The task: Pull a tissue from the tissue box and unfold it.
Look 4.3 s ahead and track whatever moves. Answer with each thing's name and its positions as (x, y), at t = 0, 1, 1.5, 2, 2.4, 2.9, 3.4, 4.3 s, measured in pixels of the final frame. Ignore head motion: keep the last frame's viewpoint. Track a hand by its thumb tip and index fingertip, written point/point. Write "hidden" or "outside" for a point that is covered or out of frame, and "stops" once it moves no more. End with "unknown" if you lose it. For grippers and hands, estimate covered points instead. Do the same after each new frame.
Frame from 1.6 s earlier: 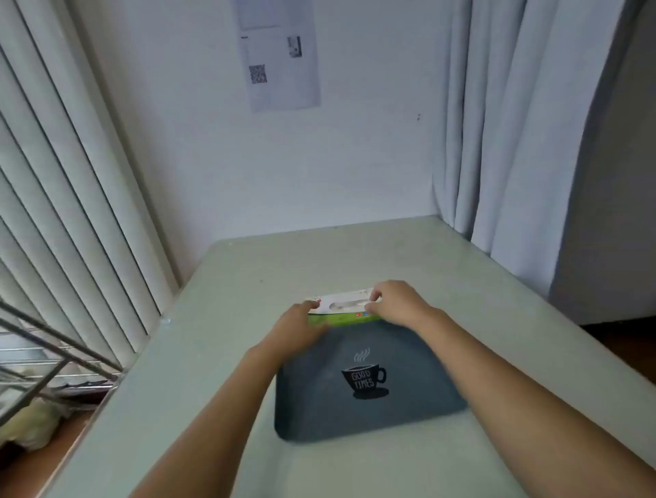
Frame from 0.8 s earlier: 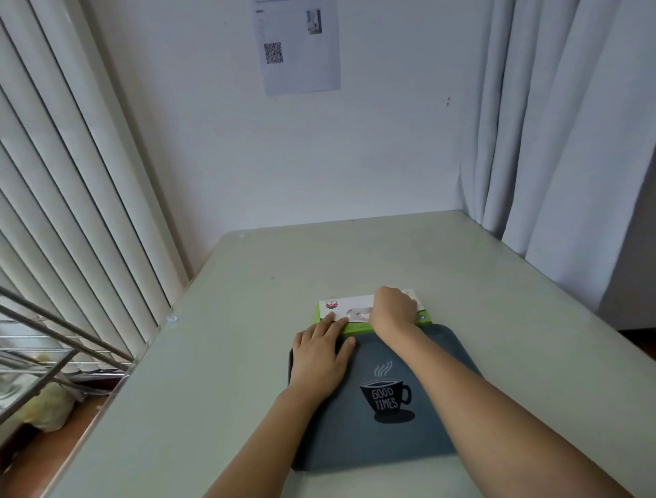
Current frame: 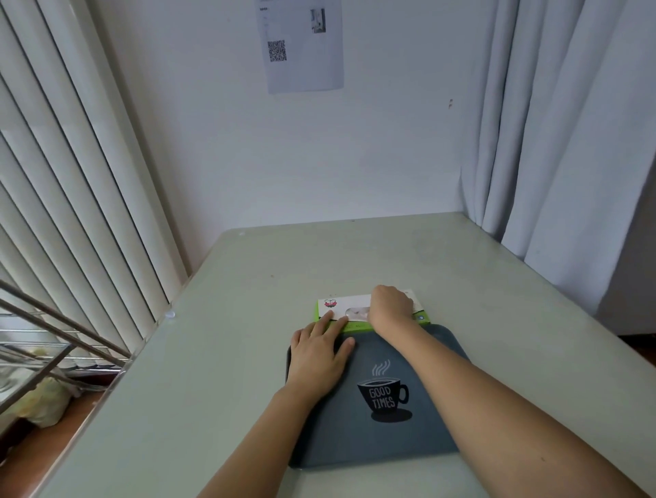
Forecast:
clear plastic glove: (358, 313) (364, 305) (362, 307) (384, 283) (384, 284) (386, 271) (406, 283) (400, 292)
left hand: (349, 335)/(344, 311) (347, 331)/(343, 309) (350, 333)/(344, 306) (348, 333)/(348, 319) (347, 332)/(346, 321) (349, 332)/(348, 321) (357, 327)/(351, 316) (397, 256)/(399, 277)
right hand: (372, 307)/(378, 305) (367, 311)/(364, 295) (365, 303)/(363, 305) (404, 279)/(402, 274) (377, 267)/(411, 259) (412, 239)/(408, 248) (425, 241)/(423, 245) (396, 273)/(404, 272)

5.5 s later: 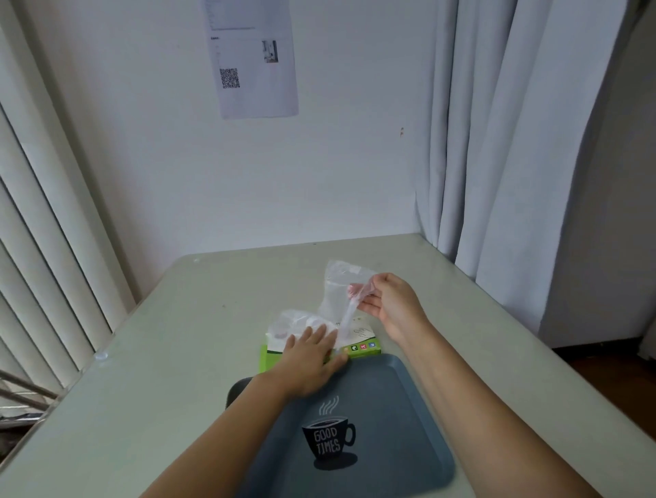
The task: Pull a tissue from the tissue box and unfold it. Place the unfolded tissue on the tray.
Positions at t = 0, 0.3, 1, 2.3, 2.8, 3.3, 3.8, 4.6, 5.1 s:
clear plastic glove: (343, 296) (360, 284) (346, 315) (330, 410) (313, 430) (322, 446) (328, 440) stops
left hand: (343, 353)/(333, 325) (341, 351)/(334, 326) (360, 332)/(358, 337) outside/(354, 437) outside/(309, 470) (326, 390)/(344, 363) (304, 386)/(309, 385) (336, 393)/(330, 362) (339, 404)/(335, 381)
right hand: (373, 281)/(367, 286) (405, 252)/(399, 256) (383, 232)/(380, 240) (400, 389)/(376, 383) (341, 434)/(331, 395) (341, 471)/(342, 402) (354, 476)/(351, 406) (354, 483)/(347, 408) (357, 484)/(348, 409)

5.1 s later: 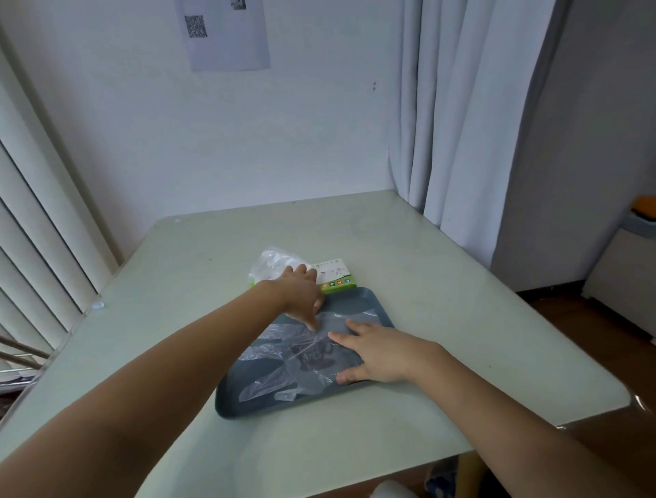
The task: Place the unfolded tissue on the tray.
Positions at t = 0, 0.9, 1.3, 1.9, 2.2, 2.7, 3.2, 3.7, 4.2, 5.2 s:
clear plastic glove: (277, 263) (277, 263) (277, 263) (294, 247) (299, 240) (298, 238) (306, 236) (312, 235) (314, 241) (357, 212)
left hand: (320, 327)/(316, 311) (298, 317)/(271, 315) (269, 285)/(269, 265) (273, 287)/(253, 246) (305, 294)/(298, 256) (301, 238)/(302, 246) (324, 236)/(309, 235) (323, 217)/(314, 226) (280, 243)/(277, 249) (314, 279)/(321, 273)
right hand: (335, 377)/(327, 328) (335, 361)/(325, 323) (310, 277)/(305, 269) (317, 259)/(316, 260) (321, 256)/(322, 255) (322, 256)/(319, 255) (322, 219)/(313, 238) (333, 214)/(330, 229) (356, 222)/(357, 233) (382, 191)/(375, 188)

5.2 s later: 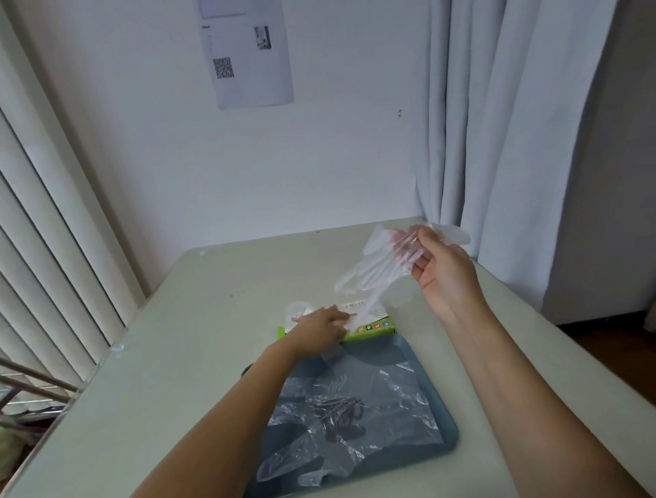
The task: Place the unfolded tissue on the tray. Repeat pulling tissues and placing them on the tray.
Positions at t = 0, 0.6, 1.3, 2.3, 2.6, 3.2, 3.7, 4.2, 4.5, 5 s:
clear plastic glove: (391, 262) (384, 326) (342, 324) (353, 405) (362, 396) (352, 389) (335, 404) (333, 404) (336, 403) (340, 408)
left hand: (340, 323)/(348, 316) (344, 316)/(353, 312) (311, 299)/(318, 307) (339, 366)/(333, 342) (380, 418)/(371, 368) (376, 422)/(363, 369) (318, 447)/(287, 387) (262, 424)/(248, 405) (294, 420)/(285, 399) (280, 421)/(262, 417)
right hand: (417, 231)/(409, 229) (392, 284)/(380, 245) (388, 294)/(384, 293) (406, 396)/(410, 403) (406, 391)/(411, 399) (364, 402)/(349, 371) (369, 399)/(367, 364) (369, 399)/(367, 365) (365, 402)/(367, 366) (363, 403)/(368, 374)

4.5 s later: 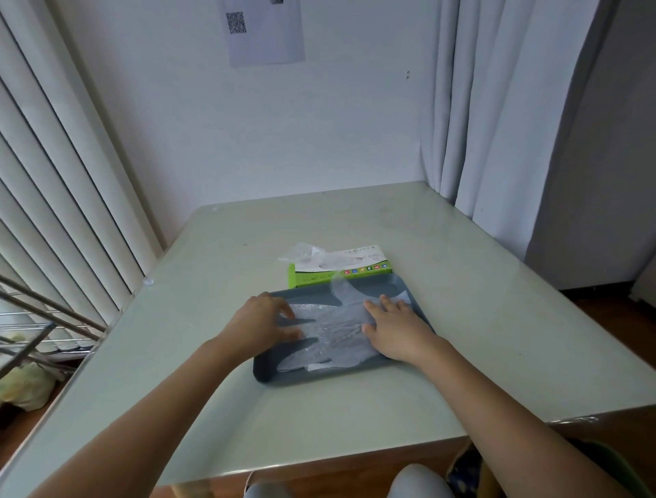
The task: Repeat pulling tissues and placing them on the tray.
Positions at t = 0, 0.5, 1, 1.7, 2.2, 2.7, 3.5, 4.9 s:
clear plastic glove: (338, 329) (342, 332) (349, 340) (349, 340) (349, 340) (349, 340) (349, 340) hidden
clear plastic glove: (306, 255) (306, 255) (306, 255) (332, 230) (355, 192) (373, 225) (352, 255) (345, 314)
left hand: (304, 332)/(296, 318) (294, 328)/(277, 331) (289, 252)/(279, 258) (319, 262)/(312, 252) (326, 252)/(321, 252) (342, 230)/(344, 223) (307, 265)/(313, 277) (379, 330)/(387, 313)
right hand: (364, 321)/(366, 297) (362, 322)/(367, 304) (348, 265)/(353, 254) (343, 225)/(342, 238) (365, 177)/(360, 178) (364, 223)/(366, 216) (395, 223)/(396, 225) (396, 314)/(404, 318)

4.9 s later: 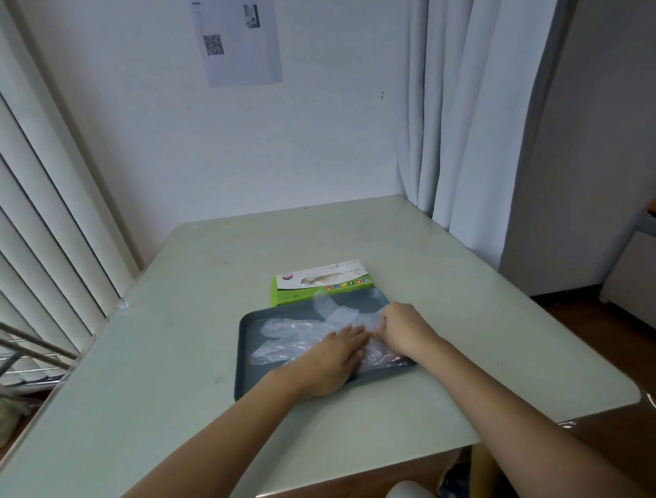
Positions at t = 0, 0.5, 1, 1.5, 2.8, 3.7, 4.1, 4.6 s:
clear plastic glove: (328, 331) (326, 332) (338, 345) (332, 345) (330, 352) stops
left hand: (362, 346)/(369, 328) (363, 355)/(363, 323) (343, 336)/(317, 306) (311, 328)/(293, 308) (296, 290)/(292, 272) stops
right hand: (378, 328)/(386, 332) (376, 342)/(371, 336) (367, 366)/(374, 343) (365, 355)/(359, 314) (312, 275)/(313, 278) (313, 279)/(317, 282) (319, 272)/(319, 274) (307, 282)/(312, 278)

